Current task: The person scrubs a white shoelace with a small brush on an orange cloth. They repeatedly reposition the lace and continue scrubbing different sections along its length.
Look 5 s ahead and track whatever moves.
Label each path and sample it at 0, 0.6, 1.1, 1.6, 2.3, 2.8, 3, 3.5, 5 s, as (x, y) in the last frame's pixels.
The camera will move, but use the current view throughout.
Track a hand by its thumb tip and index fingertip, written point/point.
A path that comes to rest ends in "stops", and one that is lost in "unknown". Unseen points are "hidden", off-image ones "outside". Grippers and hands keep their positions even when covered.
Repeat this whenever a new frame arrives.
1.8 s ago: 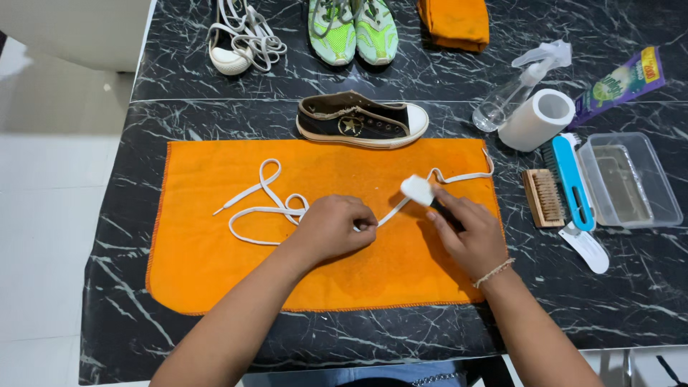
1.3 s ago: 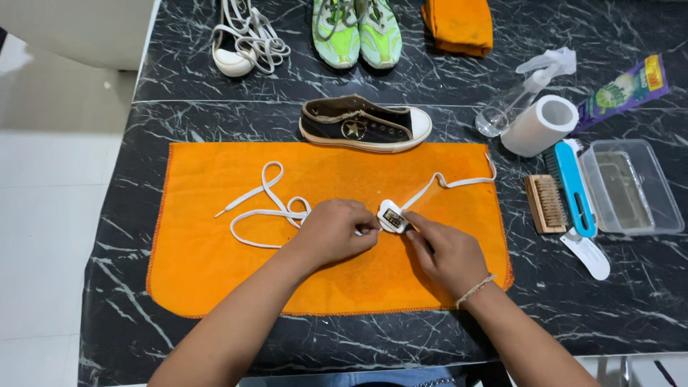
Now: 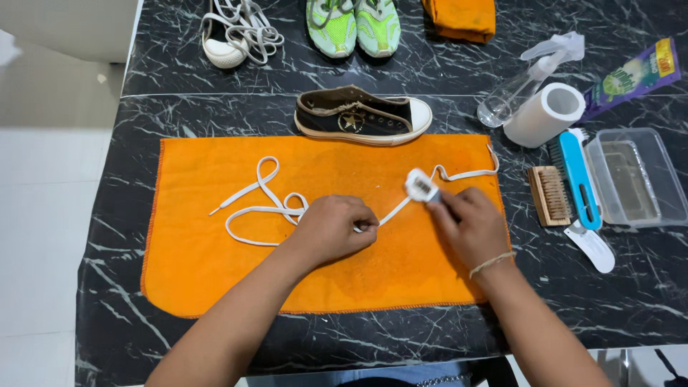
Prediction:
small white brush with dark handle: (431, 195) (428, 195) (422, 202) (408, 217) (447, 184) (443, 186) (408, 214) (407, 215) (404, 217)
right hand: (424, 211)/(436, 201) (432, 208)/(438, 192) (430, 211)/(436, 197) (418, 221)/(422, 207) (444, 200)/(450, 188) (439, 201)/(446, 188) (417, 220)/(420, 206) (409, 227)/(414, 212) (410, 227)/(401, 206)

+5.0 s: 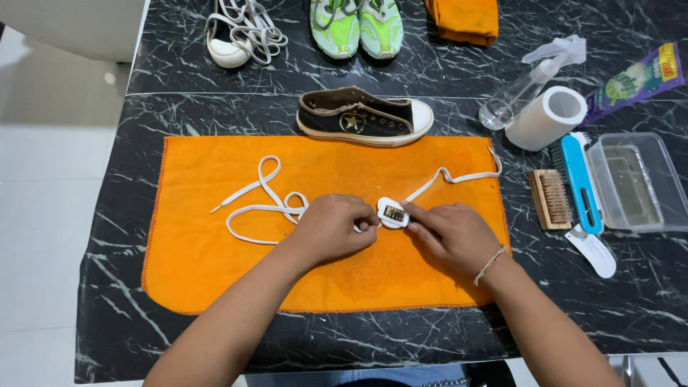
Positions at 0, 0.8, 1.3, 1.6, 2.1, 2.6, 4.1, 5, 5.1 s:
small white brush with dark handle: (404, 218) (431, 194) (431, 193) (430, 195) (432, 197) (435, 188) (426, 195) (443, 183) (421, 202)
right hand: (410, 228)/(401, 207) (437, 204)/(430, 183) (436, 204)/(431, 185) (431, 209)/(426, 192) (437, 207)/(433, 193) (439, 197)/(436, 185) (436, 200)/(433, 189) (450, 189)/(450, 178) (433, 203)/(429, 193)

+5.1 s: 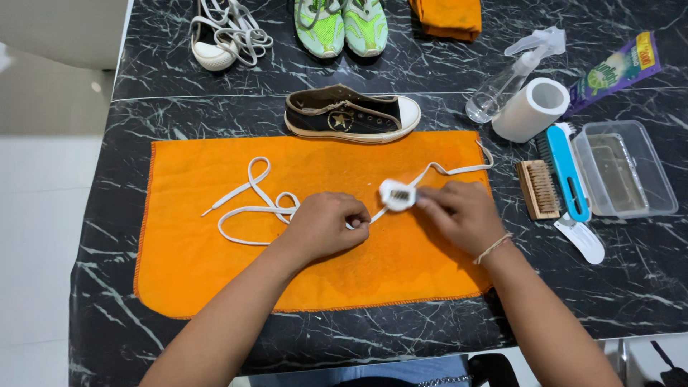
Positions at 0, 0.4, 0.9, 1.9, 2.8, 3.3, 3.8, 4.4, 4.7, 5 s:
small white brush with dark handle: (412, 198) (423, 187) (412, 197) (403, 208) (409, 200) (403, 206) (404, 203) (415, 193) (404, 205) (424, 183)

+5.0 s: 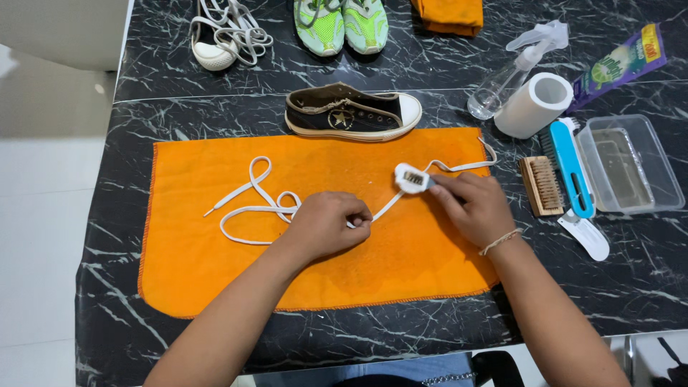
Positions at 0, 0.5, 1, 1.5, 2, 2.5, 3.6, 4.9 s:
small white brush with dark handle: (426, 182) (427, 182) (416, 190) (406, 203) (403, 205) (404, 205) (426, 180) (415, 205)
right hand: (432, 191)/(430, 180) (433, 186)/(430, 176) (428, 194)/(424, 182) (417, 202)/(414, 192) (411, 210)/(410, 199) (412, 211)/(409, 198) (429, 192)/(427, 182) (438, 190)/(438, 184)

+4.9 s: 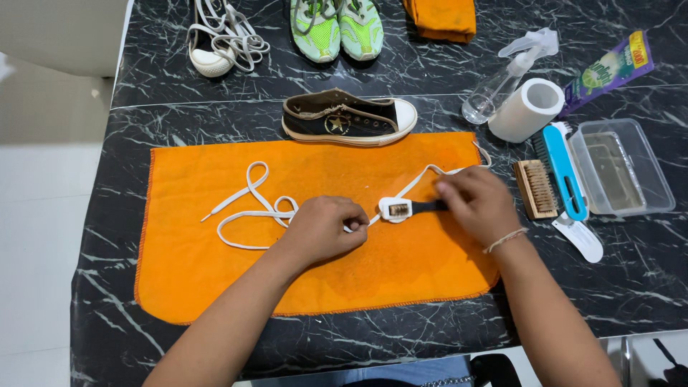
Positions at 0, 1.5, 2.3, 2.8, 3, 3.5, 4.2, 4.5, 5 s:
small white brush with dark handle: (412, 207) (416, 205) (416, 205) (416, 205) (416, 205) (413, 205) (464, 164) (445, 176) (439, 182)
white shoelace: (276, 214) (276, 215) (276, 214) (276, 214) (276, 214) (276, 214) (264, 202) (291, 209) (292, 210)
left hand: (361, 227)/(364, 227) (362, 228)/(363, 227) (360, 229)/(362, 227) (361, 228)/(362, 227) (361, 228)/(363, 228) (360, 228)/(362, 227) (332, 231)/(328, 229) (377, 224)/(390, 210) (375, 228)/(386, 217)
right hand: (434, 193)/(434, 187) (467, 162)/(465, 164) (460, 167)/(460, 164) (470, 159)/(474, 157) (479, 156)/(477, 156) (412, 221)/(419, 195) (465, 175)/(467, 158) (452, 190)/(448, 164) (442, 197)/(435, 180)

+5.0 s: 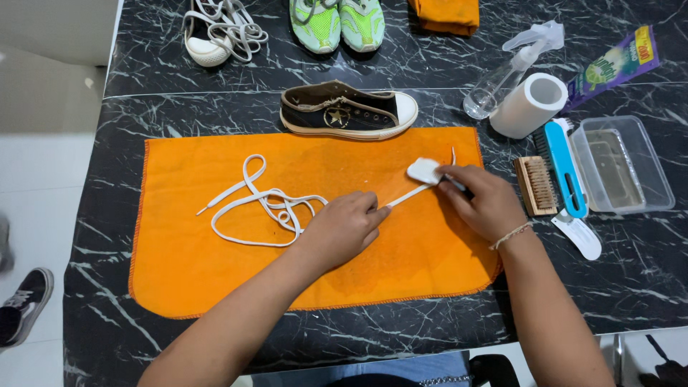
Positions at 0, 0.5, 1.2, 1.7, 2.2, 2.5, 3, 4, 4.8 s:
small white brush with dark handle: (440, 177) (453, 169) (444, 173) (460, 161) (442, 172) (444, 167) (455, 162) (445, 170) (434, 246)
right hand: (442, 192)/(435, 176) (456, 179)/(451, 161) (442, 191)/(441, 175) (455, 174)/(456, 156) (442, 181)/(443, 160) (439, 182)/(438, 167) (453, 173)/(451, 155) (445, 178)/(450, 156) (425, 187)/(418, 177)

